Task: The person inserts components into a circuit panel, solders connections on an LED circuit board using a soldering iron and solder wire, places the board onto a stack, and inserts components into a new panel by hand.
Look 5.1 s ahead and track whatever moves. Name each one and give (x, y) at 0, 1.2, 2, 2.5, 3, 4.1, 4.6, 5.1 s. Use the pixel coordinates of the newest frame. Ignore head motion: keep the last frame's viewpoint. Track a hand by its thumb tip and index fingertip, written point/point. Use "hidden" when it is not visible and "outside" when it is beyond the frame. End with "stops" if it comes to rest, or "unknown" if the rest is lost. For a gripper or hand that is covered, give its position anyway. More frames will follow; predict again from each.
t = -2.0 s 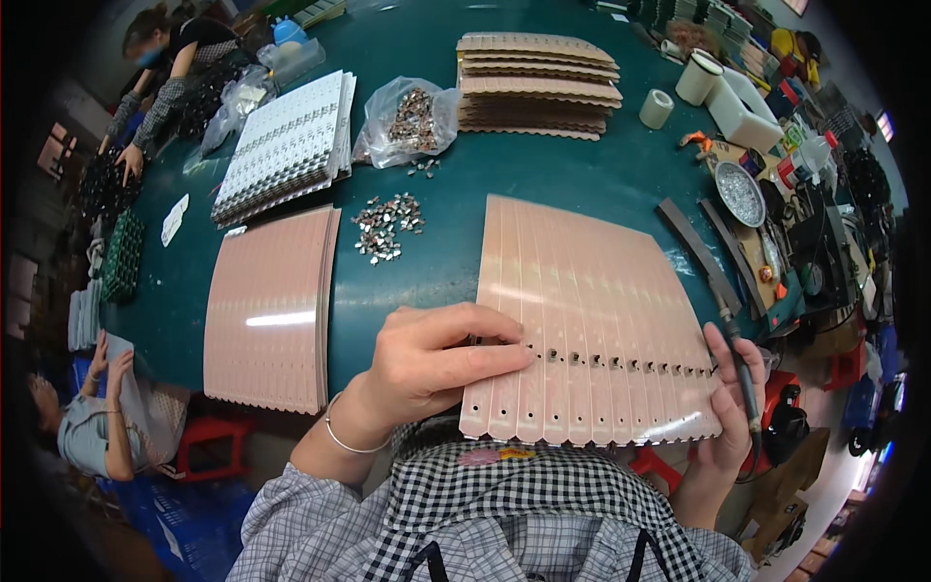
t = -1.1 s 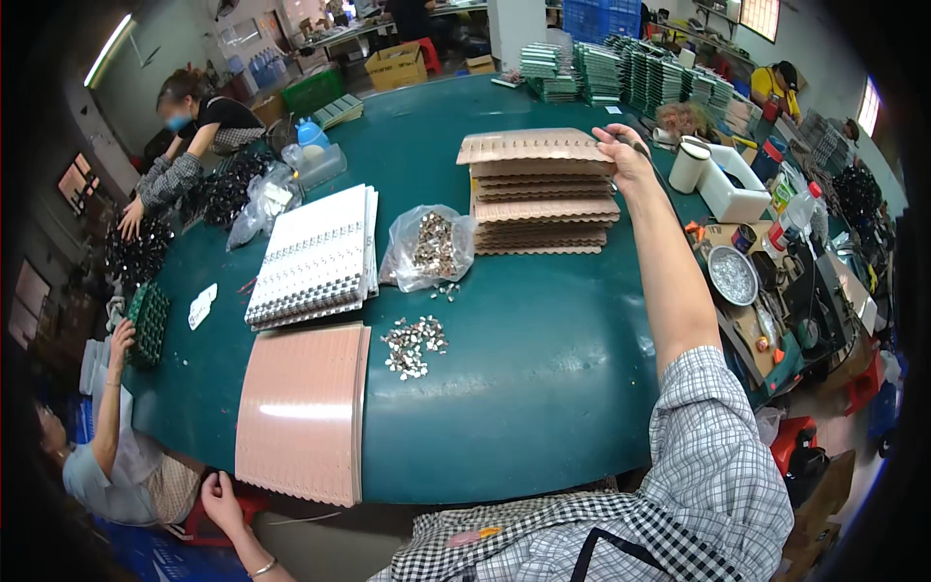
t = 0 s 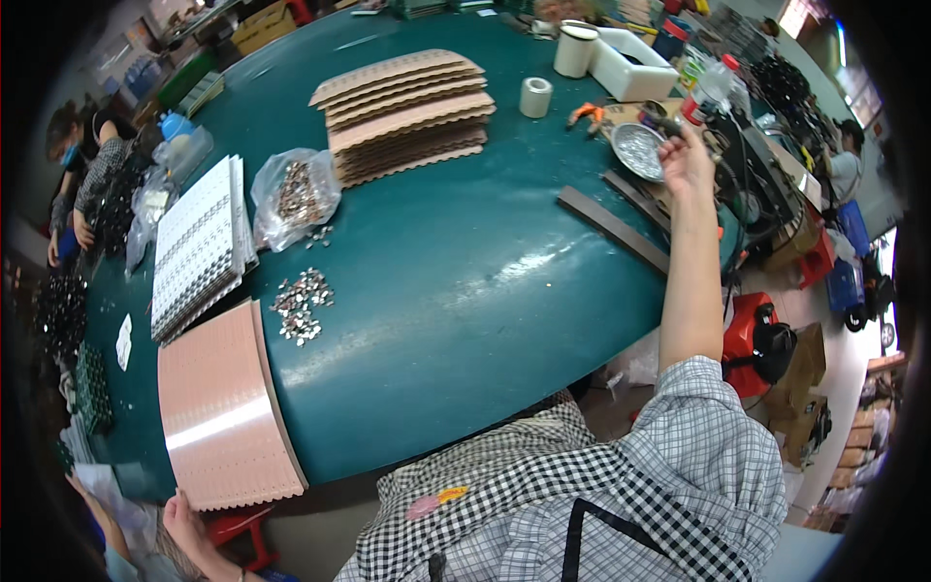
pink circuit panel: (224, 410) (493, 267) (475, 283) stops
thin solder wire: hidden (382, 447) (442, 420) (382, 437) (342, 446) (386, 433) (411, 431) (440, 428)
small metal component: hidden hidden (462, 370) (500, 373) (585, 315) (578, 286) stops
small metal component: hidden hidden hidden hidden (315, 327) (383, 354) (417, 359) (449, 367)
left hand: (180, 490)/(184, 491) (360, 371)/(352, 357) (450, 369)/(436, 353) (489, 374)/(467, 343) (308, 334)/(301, 327) (370, 354)/(374, 350) (407, 364)/(406, 357) (433, 364)/(439, 364)
right hand: (681, 119)/(673, 124) (586, 285)/(588, 238) (479, 379)/(464, 365) (502, 380)/(504, 370) (593, 314)/(596, 309) (584, 287)/(586, 280) (579, 290)/(583, 283) (579, 288)/(578, 275)

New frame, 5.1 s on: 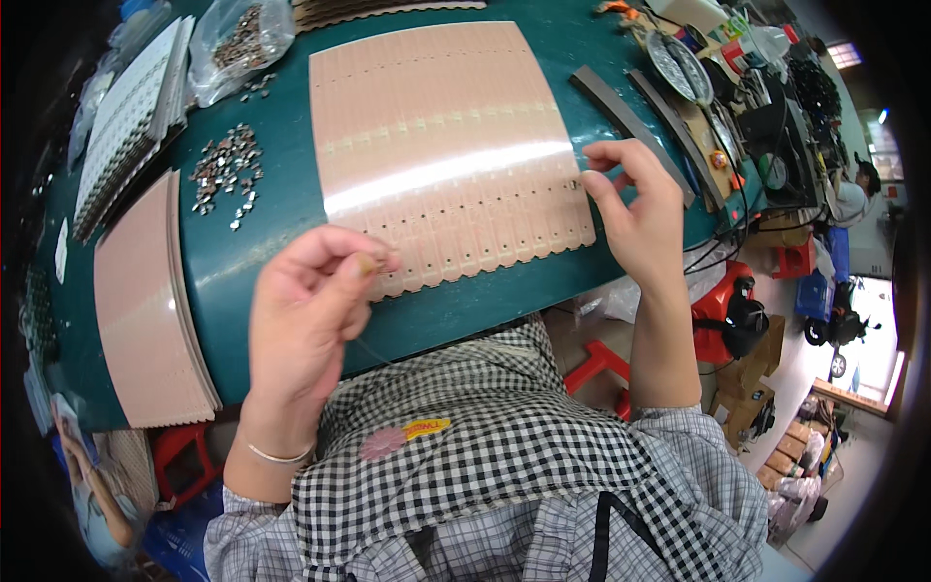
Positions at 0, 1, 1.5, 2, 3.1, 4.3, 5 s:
thin solder wire: (370, 351) (260, 361) (259, 361) hidden (274, 357) hidden hidden
small metal component: (390, 260) (557, 184) (560, 184) hidden hidden (542, 190) (542, 190)
small metal component: hidden hidden (243, 223) (313, 235) (546, 185) (526, 191) hidden
small metal component: hidden hidden hidden hidden (270, 214) (420, 264) (531, 188)
left hand: (366, 254)/(376, 255) (227, 226)/(217, 211) (230, 233)/(226, 225) (289, 236)/(302, 223) (260, 218)/(251, 211) (412, 266)/(385, 227) (336, 243)/(330, 223)
right hand: (580, 184)/(583, 168) (571, 185)/(574, 177) (569, 188)/(576, 181) (562, 183)/(562, 165) (555, 187)/(560, 181) (433, 268)/(414, 245) (535, 196)/(533, 187)

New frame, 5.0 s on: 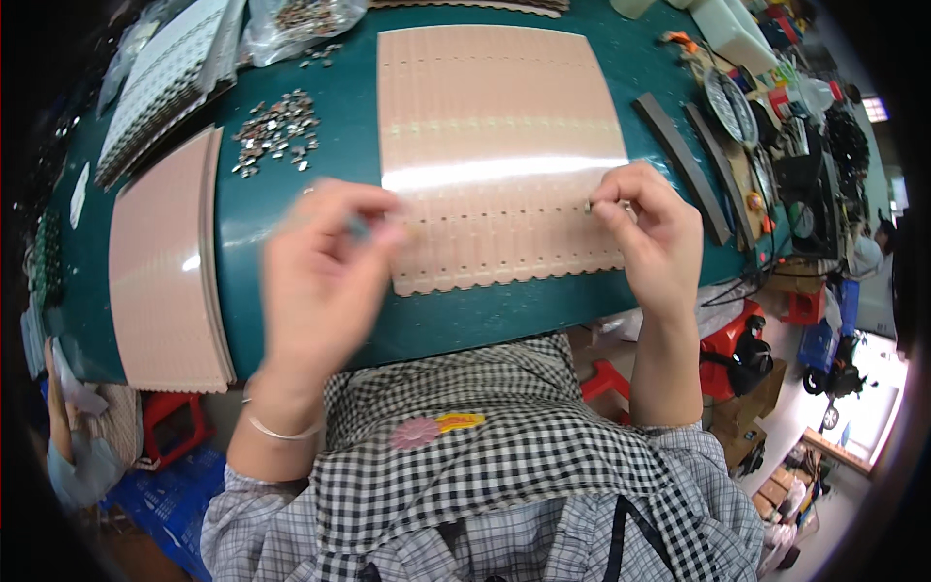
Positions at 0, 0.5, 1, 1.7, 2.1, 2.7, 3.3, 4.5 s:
thin solder wire: hidden (294, 333) (300, 330) (310, 328) (314, 327) (317, 325) (427, 335) (318, 327)
small metal component: hidden (313, 191) (312, 189) (502, 264) (568, 204) (560, 207) hidden hidden
small metal component: hidden hidden hidden hidden hidden (317, 167) (461, 251) (543, 209)
left hand: (394, 230)/(391, 207) (300, 193)/(294, 180) (303, 192)/(300, 187) (448, 254)/(437, 228) (306, 174)/(299, 164) (304, 168)/(311, 168) (447, 250)/(441, 220) (314, 173)/(310, 161)
right hand: (594, 213)/(595, 205) (595, 208)/(599, 203) (587, 208)/(592, 202) (521, 258)/(522, 246) (584, 205)/(586, 200) (576, 210)/(579, 210) (475, 262)/(473, 242) (562, 212)/(561, 205)

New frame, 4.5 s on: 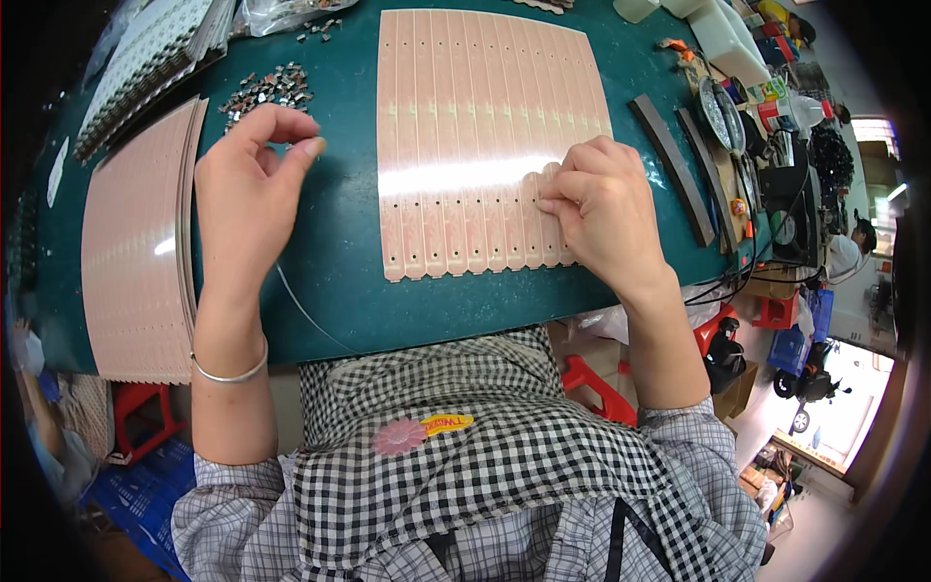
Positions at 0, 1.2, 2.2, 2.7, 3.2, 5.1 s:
thin solder wire: (303, 311) hidden (303, 313) (386, 317) hidden (426, 334)
small metal component: (320, 140) (542, 189) (528, 196) hidden hidden hidden
small metal component: hidden hidden (326, 151) (450, 215) (480, 222) (460, 217)
left hand: (308, 147)/(305, 135) (392, 179)/(395, 158) (314, 157)/(302, 149) (428, 219)/(445, 199) (459, 230)/(474, 227) (442, 205)/(458, 221)
right hand: (557, 204)/(557, 197) (551, 195)/(556, 187) (539, 196)/(541, 189) (490, 230)/(497, 210) (492, 235)/(490, 217) (464, 249)/(470, 212)

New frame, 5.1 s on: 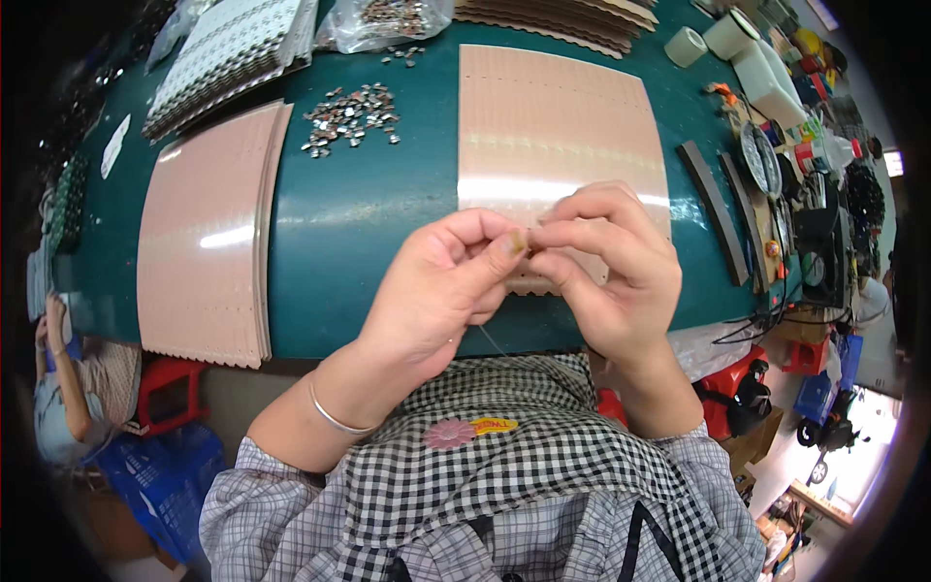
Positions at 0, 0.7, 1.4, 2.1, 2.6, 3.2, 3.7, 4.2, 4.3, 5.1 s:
thin solder wire: (490, 339) (383, 312) (380, 315) (382, 314) (409, 299) (481, 324) (403, 301) (407, 304) (405, 304) (438, 315)
small metal component: (528, 240) (552, 215) (555, 222) (559, 225) hidden hidden hidden hidden hidden hidden
small metal component: hidden hidden (399, 155) (401, 150) (457, 183) (523, 231) (545, 220) (532, 226) (526, 225) hidden
small metal component: hidden hidden hidden hidden hidden (398, 153) (404, 159) (410, 164) (405, 160) (521, 210)
left hand: (514, 229)/(525, 244) (391, 159)/(389, 142) (390, 165)/(383, 152) (391, 154)/(389, 142) (444, 181)/(450, 163) (509, 231)/(519, 232) (402, 160)/(399, 141) (399, 166)/(393, 153) (396, 161)/(390, 151) (437, 195)/(440, 185)
right hand: (529, 268)/(539, 237) (562, 219)/(565, 218) (564, 226)/(568, 223) (565, 229)/(568, 226) (562, 227)/(567, 218) (528, 247)/(538, 234) (555, 220)/(559, 216) (542, 225)/(549, 223) (538, 226)/(544, 225) (531, 219)/(539, 209)

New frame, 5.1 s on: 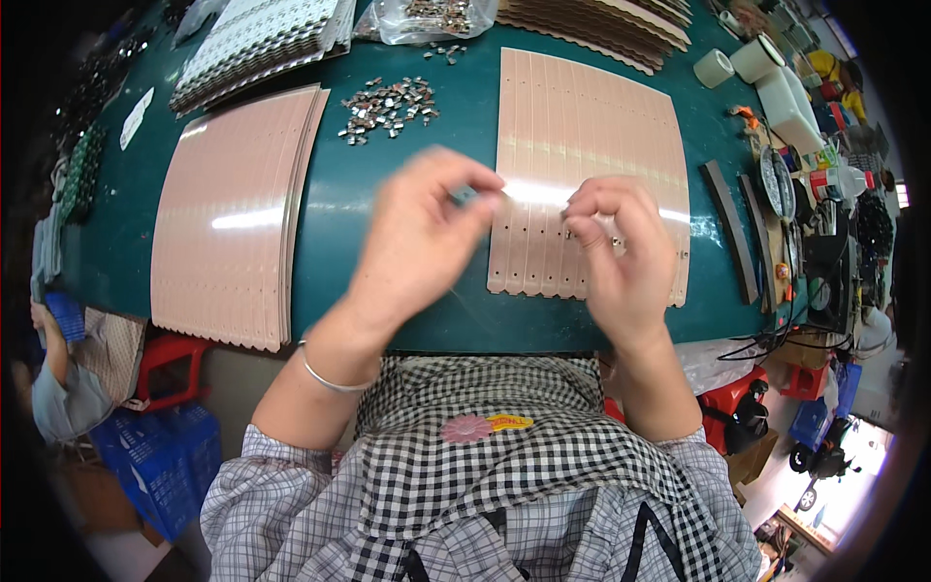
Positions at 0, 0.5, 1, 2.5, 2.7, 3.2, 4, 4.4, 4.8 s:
thin solder wire: (468, 310) (387, 309) (394, 312) (462, 330) (475, 336) (462, 336) (401, 320) (399, 316) (400, 309)
small metal component: hidden hidden hidden (517, 248) (532, 254) (531, 239) (543, 226) (536, 226) (525, 226)
left hand: (478, 193)/(480, 183) (395, 163)/(392, 151) (413, 173)/(407, 158) (507, 239)/(505, 241) (523, 246)/(521, 252) (522, 248)/(518, 228) (419, 192)/(411, 180) (413, 188)/(401, 177) (417, 190)/(414, 174)
right hand: (566, 225)/(576, 216) (558, 223)/(564, 223) (561, 226)/(567, 225) (527, 258)/(537, 240) (535, 263)/(547, 250) (537, 263)/(546, 246) (554, 227)/(561, 224) (546, 227)/(551, 224) (539, 230)/(545, 228)

